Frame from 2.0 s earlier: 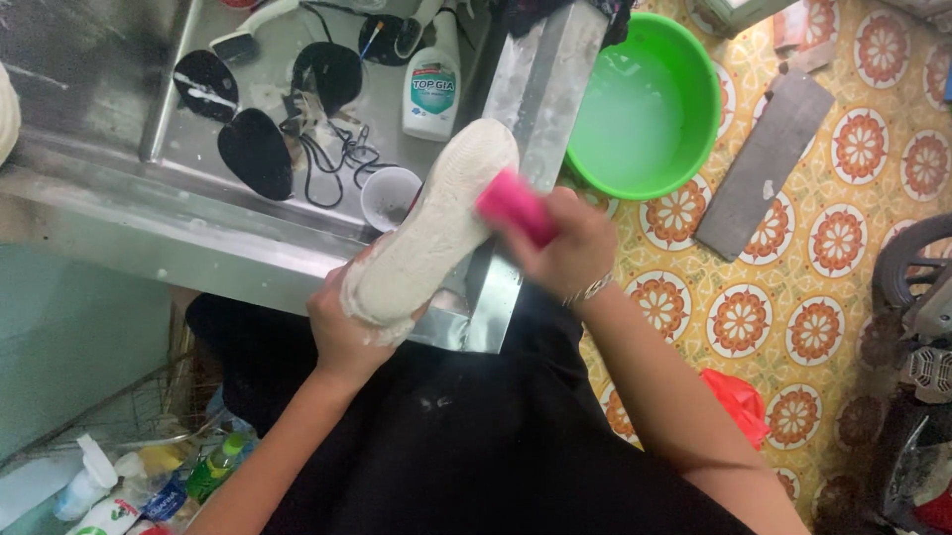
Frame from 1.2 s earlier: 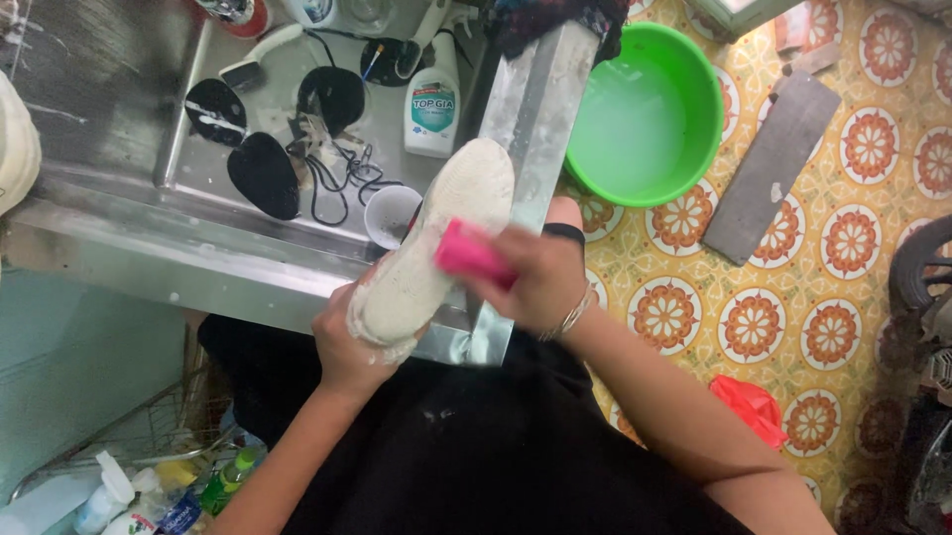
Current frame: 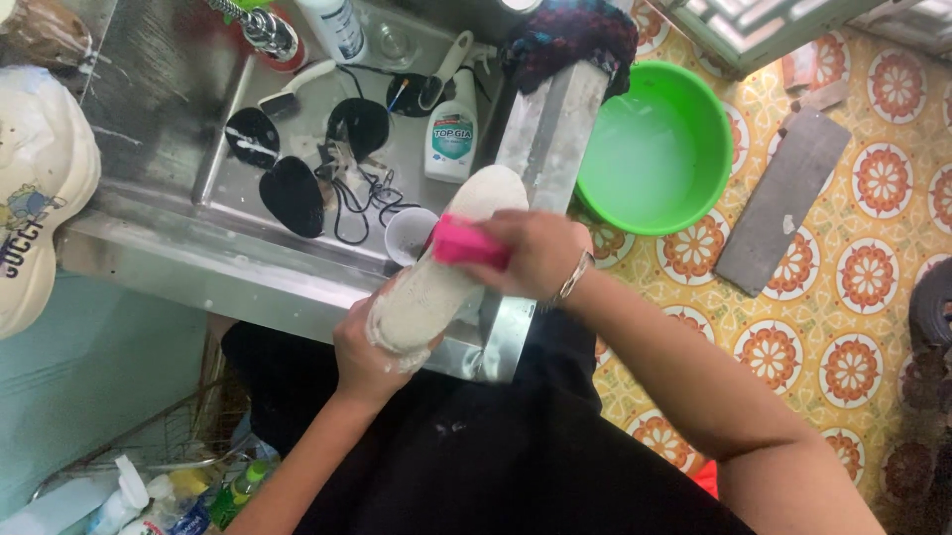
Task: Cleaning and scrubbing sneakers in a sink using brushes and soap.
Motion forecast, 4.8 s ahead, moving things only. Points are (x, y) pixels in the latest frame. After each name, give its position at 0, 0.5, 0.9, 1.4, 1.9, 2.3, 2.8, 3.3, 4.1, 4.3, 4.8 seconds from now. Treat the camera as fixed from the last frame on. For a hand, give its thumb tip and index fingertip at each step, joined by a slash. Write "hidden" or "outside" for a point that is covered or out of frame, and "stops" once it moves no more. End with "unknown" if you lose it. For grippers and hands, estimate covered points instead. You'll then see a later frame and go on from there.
white sneaker with red and green stripe: (443, 265) (444, 263) (360, 234) (292, 259) (330, 269) (345, 265) (376, 275) (385, 276) (407, 271) (402, 278) (383, 334)
pink scrub brush: (469, 244) (502, 212) (581, 143) (513, 166) (456, 185) (494, 219) (438, 289) (429, 337) (425, 354) (445, 302) (466, 282)
left hand: (446, 323)/(408, 268) (451, 324)/(410, 267) (368, 304)/(318, 259) (320, 321)/(246, 290) (351, 336)/(291, 304) (365, 329)/(312, 282) (396, 338)/(360, 276) (416, 342)/(344, 262) (425, 359)/(357, 268) (427, 364)/(356, 270) (392, 407)/(335, 276)
right hand: (477, 246)/(488, 220) (492, 237)/(488, 219) (546, 166)/(579, 139) (422, 244)/(423, 235) (454, 212)/(468, 179) (489, 240)/(503, 197) (429, 326)/(428, 275) (423, 351)/(424, 313) (422, 361)/(421, 323) (433, 347)/(434, 312) (454, 314)/(458, 286)

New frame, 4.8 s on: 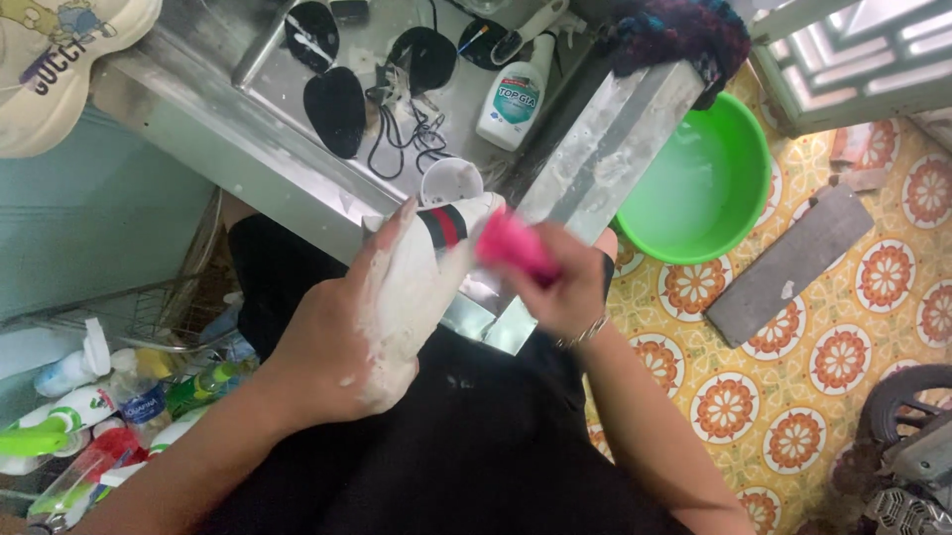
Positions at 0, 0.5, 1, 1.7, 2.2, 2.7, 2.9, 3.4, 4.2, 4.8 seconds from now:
white sneaker with red and green stripe: (424, 270) (414, 269) (406, 272) (412, 267) (414, 261) (425, 266) (421, 262) (418, 212) (382, 216) (384, 217)
pink scrub brush: (515, 245) (486, 279) (503, 232) (488, 273) (493, 251) (535, 231) (495, 272) (560, 217) (540, 247) (526, 260)
left hand: (408, 348)/(396, 193) (392, 354)/(392, 197) (385, 358)/(387, 202) (388, 353)/(392, 202) (395, 354)/(394, 198) (400, 363)/(409, 208) (387, 354)/(401, 208) (340, 279)/(372, 161) (500, 233)/(512, 210) (515, 232)/(514, 211)
right hand: (492, 273)/(505, 246) (485, 284)/(490, 256) (482, 271)/(499, 250) (486, 280)/(499, 255) (478, 286)/(485, 252) (500, 272)/(510, 251) (487, 289)/(498, 260) (554, 209)/(557, 182) (530, 256)/(553, 241) (528, 256)/(551, 252)

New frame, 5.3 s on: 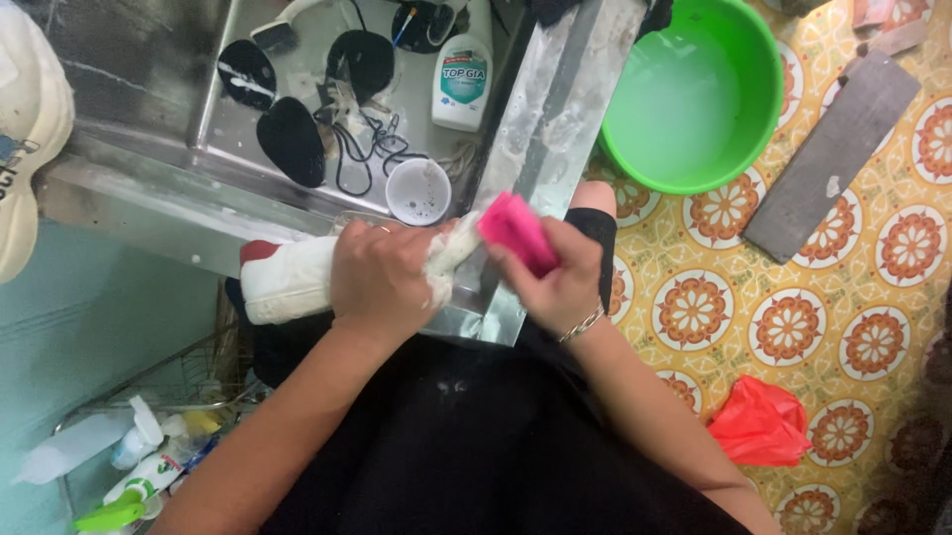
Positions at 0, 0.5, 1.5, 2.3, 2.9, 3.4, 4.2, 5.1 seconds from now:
white sneaker with red and green stripe: (321, 273) (319, 275) (408, 302) (377, 281) (374, 280) (406, 293) (368, 292) (345, 304)
pink scrub brush: (515, 233) (520, 227) (573, 253) (533, 302) (524, 303) (521, 302) (386, 362) (404, 278)
left hand: (457, 251)/(448, 231) (455, 255)/(446, 241) (477, 338)/(452, 278) (503, 326)/(476, 318) (499, 320)/(467, 318) (495, 329)/(452, 306) (405, 372)/(380, 350) (376, 380)/(348, 359)
right hand: (482, 261)/(499, 243) (488, 262)/(502, 242) (555, 297)/(579, 201) (499, 313)/(543, 272) (491, 316)/(537, 272) (502, 280)/(540, 238) (385, 331)/(408, 300) (376, 312)/(393, 268)

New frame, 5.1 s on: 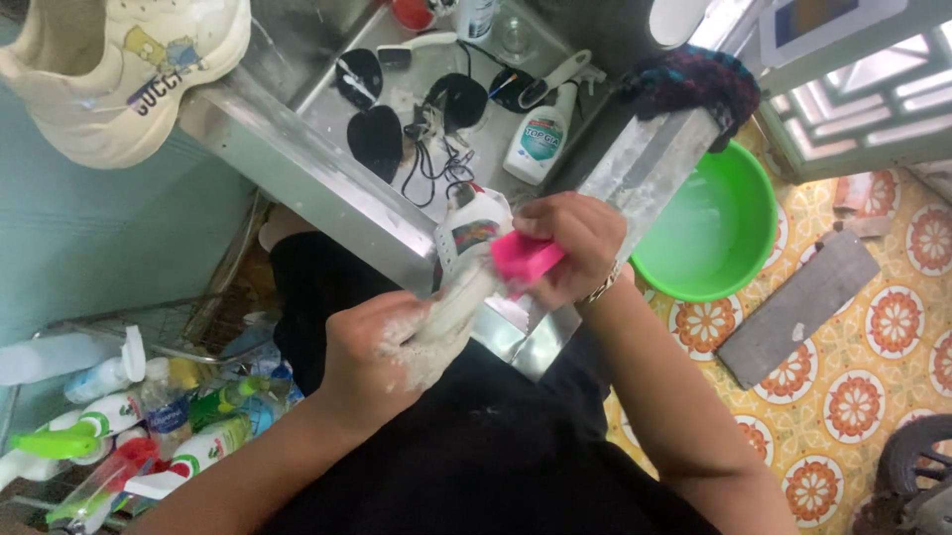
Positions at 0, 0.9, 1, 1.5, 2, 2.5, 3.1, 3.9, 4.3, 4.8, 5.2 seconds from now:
white sneaker with red and green stripe: (464, 265) (395, 307) (401, 297) (397, 299) (399, 297) (409, 299) (411, 295) (400, 294) (388, 310) (387, 310) (393, 299)
pink scrub brush: (525, 257) (456, 282) (490, 228) (465, 260) (476, 256) (484, 245) (498, 218) (472, 239) (453, 262) (466, 240) (475, 226)
left hand: (466, 340)/(450, 313) (372, 380)/(361, 353) (370, 381)/(360, 355) (366, 377)/(353, 343) (365, 385)/(350, 351) (361, 391)/(348, 352) (360, 384)/(351, 350) (364, 374)/(352, 342) (359, 377)/(342, 345) (361, 360)/(348, 333) (358, 344)/(351, 326)
right hand: (491, 278)/(516, 247) (451, 270)/(463, 245) (476, 244)/(489, 224) (454, 266)/(467, 238) (468, 270)/(485, 237) (470, 258)/(485, 237) (483, 236)/(497, 221) (454, 255)/(474, 232) (438, 260)/(466, 234) (457, 246)/(477, 221) (453, 237)/(474, 223)

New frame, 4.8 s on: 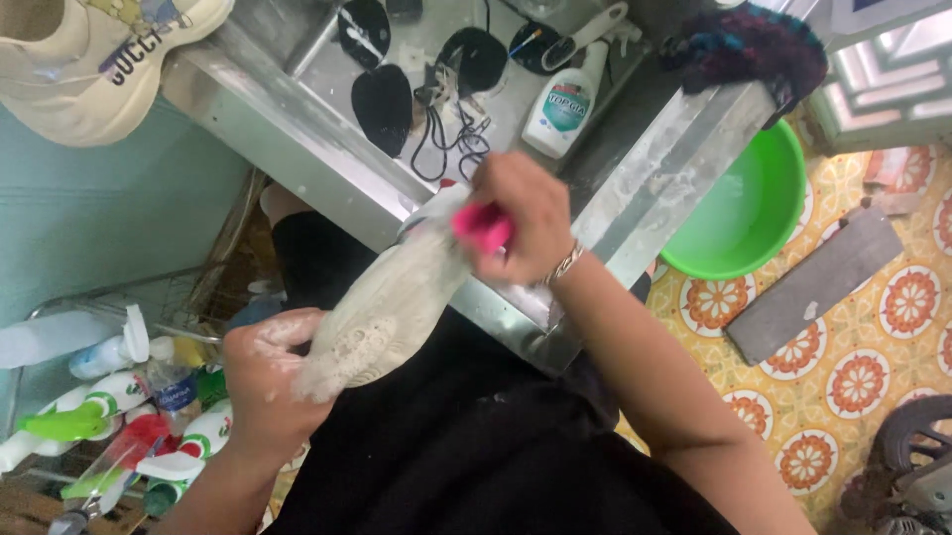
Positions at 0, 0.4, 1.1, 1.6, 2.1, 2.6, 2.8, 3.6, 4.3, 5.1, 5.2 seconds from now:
white sneaker with red and green stripe: (394, 297) (400, 284) (398, 274) (393, 287) (403, 224) (364, 209) (530, 221) (558, 239) (590, 261) (588, 266) (578, 241)
pink scrub brush: (482, 226) (491, 210) (484, 193) (428, 259) (516, 195) (554, 206) (643, 247) (683, 282) (716, 279) (654, 350) (627, 364)
left hand: (367, 351)/(353, 322) (364, 332)/(355, 312) (378, 333)/(367, 309) (382, 346)/(372, 327) (313, 300)/(337, 219) (452, 217)/(488, 145) (527, 255)/(554, 142) (586, 271)/(604, 131) (607, 295)/(620, 161) (626, 313)/(615, 209) (614, 296)/(602, 228)
right hand: (471, 233)/(494, 205) (467, 221)/(490, 205) (464, 207)/(475, 195) (441, 227)/(455, 216) (513, 166)/(517, 177) (549, 195)/(550, 182) (653, 244)/(647, 211) (639, 274)/(672, 260) (685, 257)/(708, 238) (653, 332)/(673, 304) (612, 346)/(642, 324)

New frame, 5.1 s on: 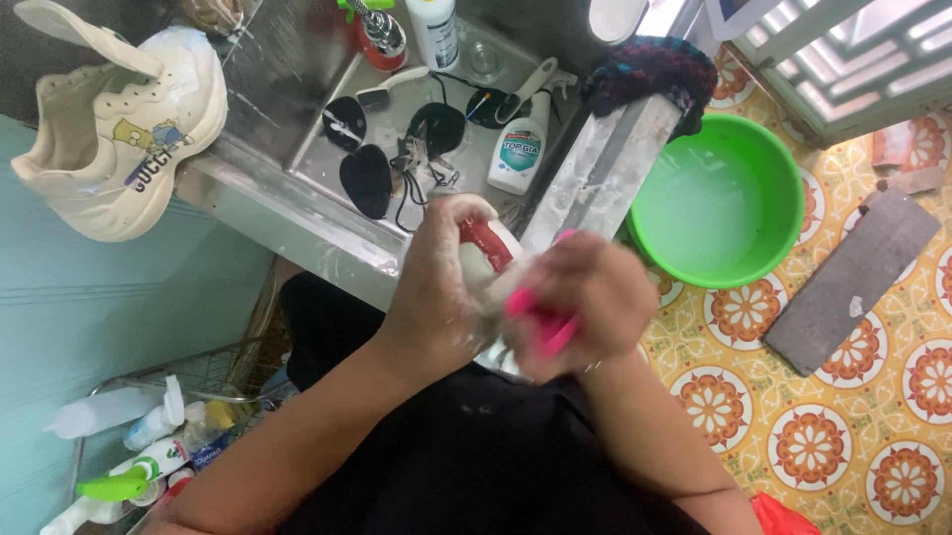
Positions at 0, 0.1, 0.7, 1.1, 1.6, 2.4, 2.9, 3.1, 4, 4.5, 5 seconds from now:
white sneaker with red and green stripe: (485, 256) (478, 238) (425, 257) (380, 251) (356, 249) (442, 125) (487, 68) (492, 67) (500, 60) (467, 121) (417, 154)
pink scrub brush: (538, 309) (520, 325) (529, 263) (418, 306) (388, 284) (514, 144) (542, 75) (551, 70) (549, 68) (523, 85) (656, 101)
left hand: (533, 290)/(488, 207) (526, 281)/(488, 223) (451, 302)/(383, 253) (411, 297)/(337, 242) (394, 303)/(323, 248) (383, 173)/(397, 160) (338, 0)/outside outside (399, 71)/(417, 93) (437, 134)/(434, 137) (396, 200)/(396, 169)
right hand: (529, 293)/(550, 272) (505, 312)/(527, 291) (503, 249)/(518, 238) (395, 312)/(413, 293) (374, 275)/(388, 263) (512, 100)/(502, 89) (497, 71)/(523, 60) (505, 64)/(530, 58) (506, 57)/(531, 55) (485, 83)/(496, 77) (611, 117)/(643, 96)

